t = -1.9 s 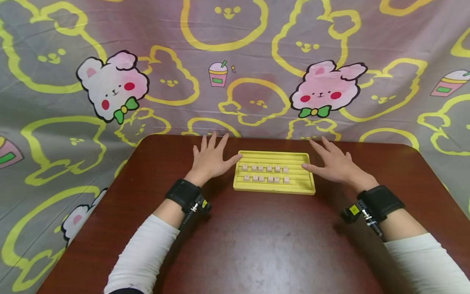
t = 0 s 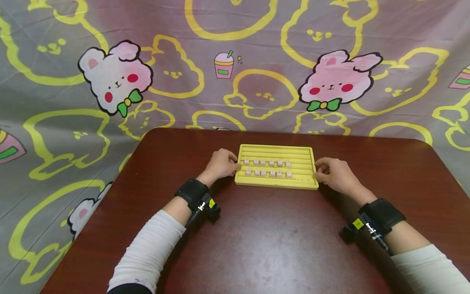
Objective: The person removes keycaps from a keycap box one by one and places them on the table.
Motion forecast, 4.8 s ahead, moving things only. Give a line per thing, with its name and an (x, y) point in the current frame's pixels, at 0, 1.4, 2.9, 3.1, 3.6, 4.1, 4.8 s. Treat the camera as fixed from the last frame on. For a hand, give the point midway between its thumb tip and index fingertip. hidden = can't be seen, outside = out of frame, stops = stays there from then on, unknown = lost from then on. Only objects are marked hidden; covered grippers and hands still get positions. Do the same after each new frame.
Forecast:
small pale pink keycap: (289, 175) (289, 175) (289, 174) (288, 174) (291, 172) (294, 168) (298, 161)
right hand: (301, 169) (276, 172) (273, 174) (273, 174) (275, 173) (279, 169) (283, 162)

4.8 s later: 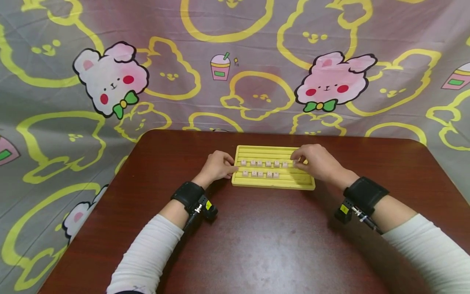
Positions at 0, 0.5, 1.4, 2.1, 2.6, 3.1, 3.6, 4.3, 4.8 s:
small pale pink keycap: (295, 162) (298, 155) (304, 144) (307, 139) (310, 138) (311, 138) (312, 141) (312, 144) (312, 145)
right hand: (280, 162) (283, 157) (289, 147) (292, 141) (295, 140) (296, 140) (297, 142) (297, 145) (296, 146)

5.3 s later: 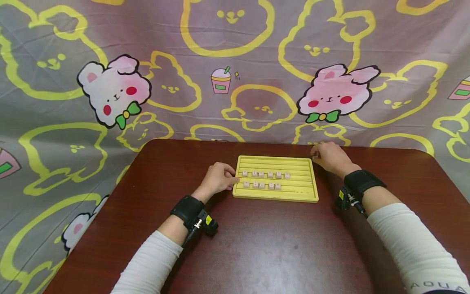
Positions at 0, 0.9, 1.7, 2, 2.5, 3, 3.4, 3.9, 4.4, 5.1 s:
right hand: (299, 157) (300, 157) (289, 162) (278, 169) (266, 182) stops

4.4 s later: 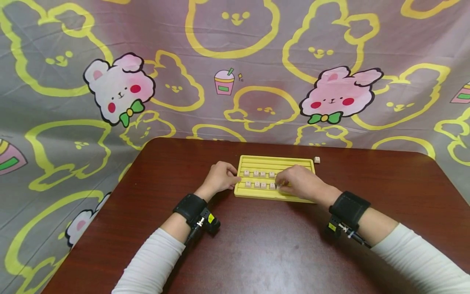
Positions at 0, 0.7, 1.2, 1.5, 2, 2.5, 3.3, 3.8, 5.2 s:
small pale pink keycap: (279, 186) (281, 184) (283, 183) (286, 181) (291, 176) (298, 170) (307, 162) (313, 160) (318, 164)
right hand: (266, 186) (267, 185) (269, 183) (271, 180) (277, 177) (285, 171) (293, 164) (298, 163) (303, 164)

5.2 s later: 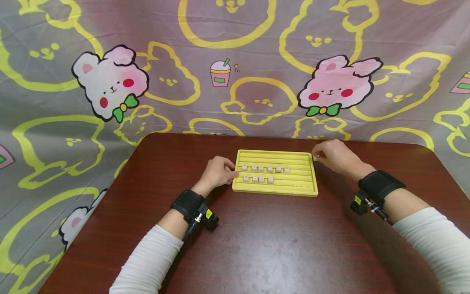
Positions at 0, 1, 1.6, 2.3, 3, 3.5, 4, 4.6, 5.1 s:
right hand: (301, 158) (302, 162) (301, 162) (302, 162) (302, 162) (305, 160) (304, 162) (288, 171) (270, 180)

